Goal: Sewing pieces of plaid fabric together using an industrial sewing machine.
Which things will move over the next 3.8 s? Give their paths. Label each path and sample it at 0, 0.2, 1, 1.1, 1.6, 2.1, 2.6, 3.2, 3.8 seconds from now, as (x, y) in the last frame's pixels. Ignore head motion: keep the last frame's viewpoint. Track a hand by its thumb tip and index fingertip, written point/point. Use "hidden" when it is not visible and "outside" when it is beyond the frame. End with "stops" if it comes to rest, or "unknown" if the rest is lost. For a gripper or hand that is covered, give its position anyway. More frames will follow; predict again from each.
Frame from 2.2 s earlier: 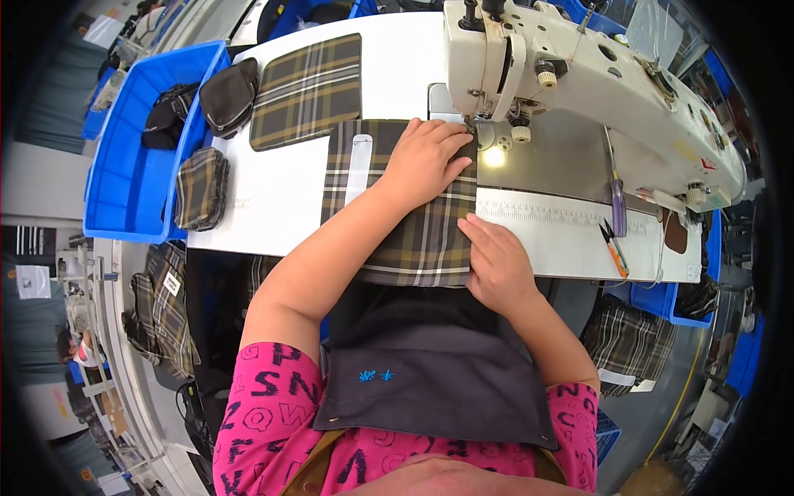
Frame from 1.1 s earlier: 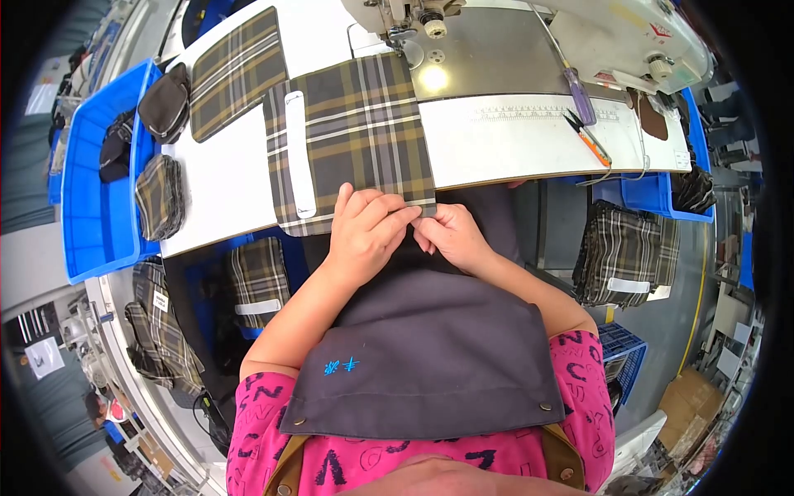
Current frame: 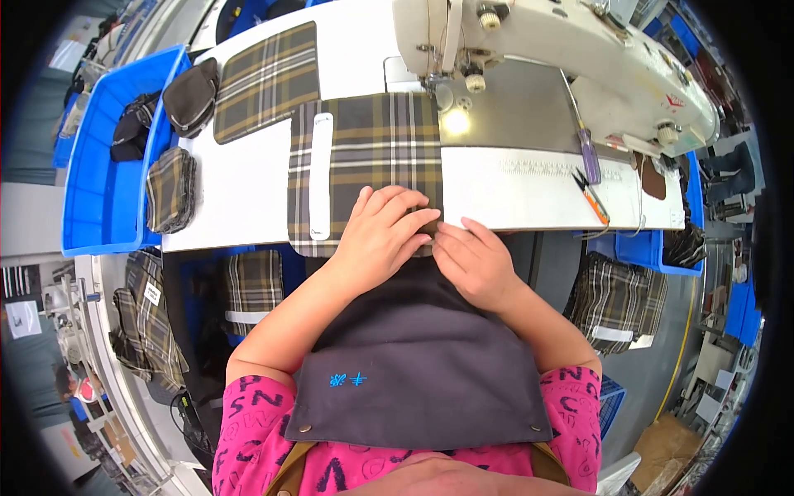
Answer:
plaid fabric panel with reflective strip: (365, 171) (364, 166) (360, 120) (359, 115) (357, 87) (355, 65) (356, 54) (357, 56) (344, 73)
left hand: (421, 240)/(433, 213) (420, 229)/(435, 192) (424, 179)/(433, 143) (423, 173)/(432, 137) (421, 140)/(421, 109) (416, 111)/(413, 85) (409, 94)/(412, 72) (406, 93)/(408, 73) (411, 98)/(406, 74)
right hand: (446, 260)/(442, 249) (446, 257)/(441, 246) (445, 212)/(441, 191) (444, 207)/(440, 185) (447, 175)/(439, 152) (440, 156)/(439, 126) (440, 151)/(438, 118) (438, 146)/(438, 121) (436, 145)/(432, 109)

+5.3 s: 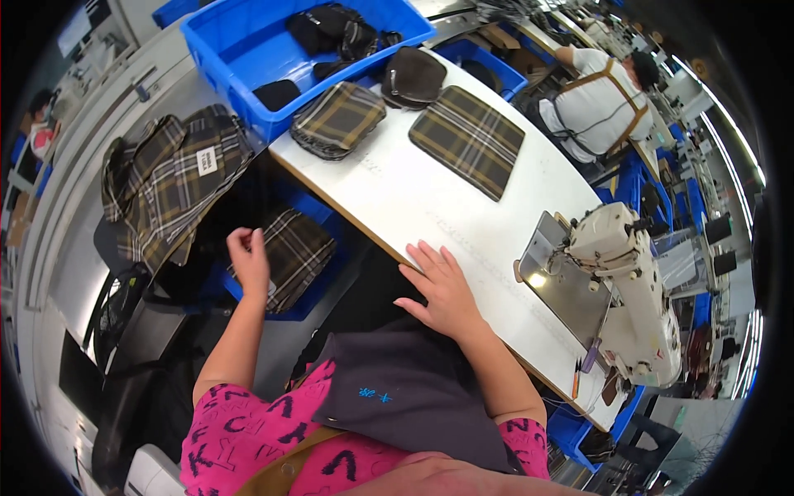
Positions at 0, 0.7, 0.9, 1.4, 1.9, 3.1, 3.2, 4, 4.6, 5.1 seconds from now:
plain plaid fabric panel: (469, 139) (469, 136) (463, 137) (475, 185) (474, 257) (472, 262) (472, 262) hidden hidden hidden
plaid fabric panel with reflective strip: hidden hidden hidden hidden hidden (178, 166) (171, 169) (466, 237) (462, 268) (467, 268)
left hand: (257, 230)/(249, 231) (488, 179)/(480, 174) (481, 170)/(474, 168) (472, 228)/(466, 225) (474, 339)/(494, 301) (221, 159)/(215, 159) (204, 147)/(202, 146) (436, 201)/(447, 205) (519, 253)/(521, 240) (519, 250)/(519, 240)
right hand: (400, 302)/(406, 269) (446, 292)/(449, 272) (465, 232)/(473, 211) (470, 217)/(476, 201) (514, 296)/(521, 281) (502, 301)/(510, 280) (501, 301)/(509, 280) (488, 301)/(496, 282) (489, 307)/(493, 287) (491, 317)/(501, 298)

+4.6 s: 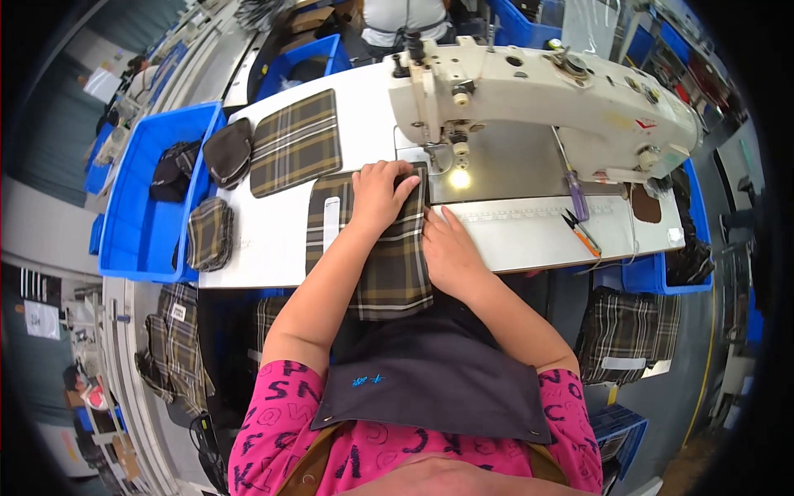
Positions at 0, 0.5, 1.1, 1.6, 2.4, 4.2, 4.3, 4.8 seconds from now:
plaid fabric panel with reflective strip: (371, 242) (374, 238) (377, 238) (377, 237) (381, 233) (389, 229) stops
left hand: (412, 179)/(406, 167) (416, 174)/(408, 168) (426, 173)/(418, 172) (426, 170)/(416, 171) (427, 190)/(436, 169) (420, 299)/(433, 289) stops
right hand: (424, 250)/(416, 229) (431, 257)/(425, 234) (433, 273)/(431, 257) (435, 273)/(433, 257) (444, 266)/(443, 249) (428, 299)/(425, 311) (428, 297)/(424, 312) (449, 298)/(450, 291)

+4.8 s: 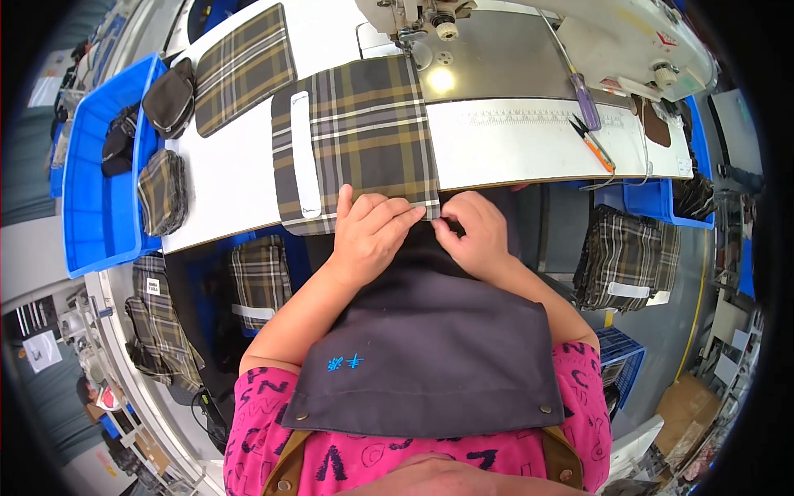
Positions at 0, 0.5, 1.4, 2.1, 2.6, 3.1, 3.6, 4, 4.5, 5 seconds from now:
plaid fabric panel with reflective strip: (355, 143) (347, 144) (343, 99) (332, 64) (326, 45) (325, 33) (323, 31) (316, 35) (318, 52) (337, 196)
left hand: (405, 220)/(417, 208) (415, 197)/(428, 153) (414, 144)/(420, 105) (406, 98)/(398, 71) (396, 74)/(391, 49) (387, 56)/(388, 38) (385, 55)/(385, 33) (381, 57)/(381, 36) (378, 68)/(375, 49) (260, 237)/(262, 232)
right hand: (440, 218)/(441, 209) (442, 223)/(435, 214) (441, 175)/(434, 158) (438, 130)/(427, 110) (428, 100)/(421, 85) (431, 100)/(422, 77) (426, 97)/(418, 76) (422, 95)/(419, 82) (397, 94)/(395, 63) (380, 184)/(364, 144)

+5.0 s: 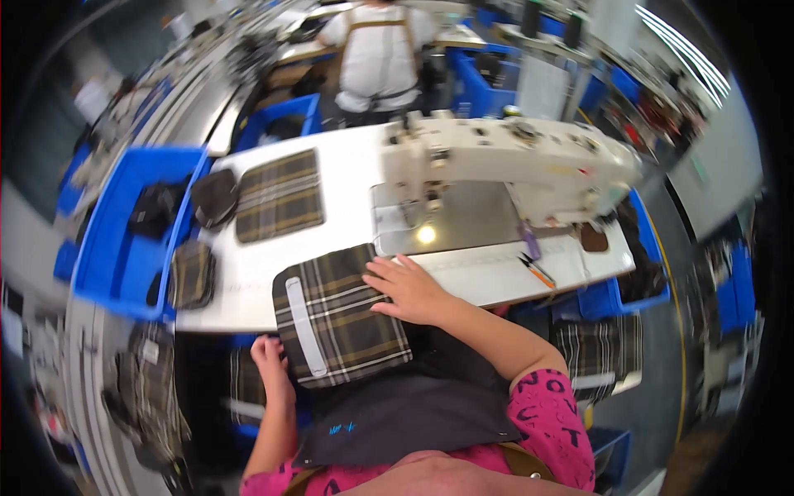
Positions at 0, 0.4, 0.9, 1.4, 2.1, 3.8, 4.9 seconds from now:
plaid fabric panel with reflective strip: (342, 316) (287, 353) (268, 380) (264, 392) stops
plain plaid fabric panel: (279, 196) (279, 196) (279, 196) (279, 196) (277, 196) (354, 280) (354, 280)
left hand: (267, 340)/(267, 337) (249, 370)/(254, 363) (240, 407)/(242, 408) (214, 334)/(200, 334) (309, 210)/(304, 214) (170, 350)/(165, 346) (178, 358)/(175, 361)
right hand: (375, 312)/(366, 280) (343, 329)/(324, 303) (348, 318)/(330, 296) (343, 324)/(328, 301) (327, 287)/(320, 264) (402, 292)/(393, 274) (408, 283)/(399, 265)

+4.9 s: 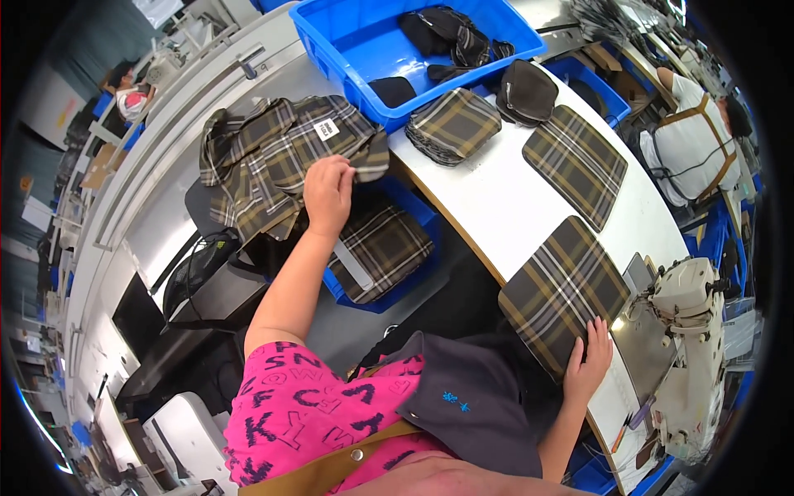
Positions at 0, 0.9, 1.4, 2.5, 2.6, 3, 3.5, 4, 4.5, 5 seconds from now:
plain plaid fabric panel: (564, 295) (564, 295) (564, 295) (571, 300) (574, 290) (572, 285) (572, 285) (575, 359) hidden hidden
plaid fabric panel with reflective strip: (320, 151) (506, 234) (511, 223) (518, 253) (518, 248) (516, 247) (553, 272) (555, 304) (556, 311) (551, 312)
left hand: (353, 170)/(346, 169) (450, 146)/(463, 152) (434, 212)/(432, 207) (544, 210)/(549, 201) (545, 211)/(552, 198) (539, 188)/(531, 179) (603, 248)/(596, 238) (612, 296)/(607, 289) (609, 297)/(605, 289) (604, 297)/(600, 293)
right hand: (581, 341)/(591, 323) (570, 339)/(583, 321) (568, 336)/(581, 322) (519, 315)/(535, 291) (516, 314)/(530, 291) (527, 315)/(535, 297) (554, 343)/(554, 327) (531, 372)/(522, 371) (535, 385)/(533, 386) (519, 383)/(518, 397)

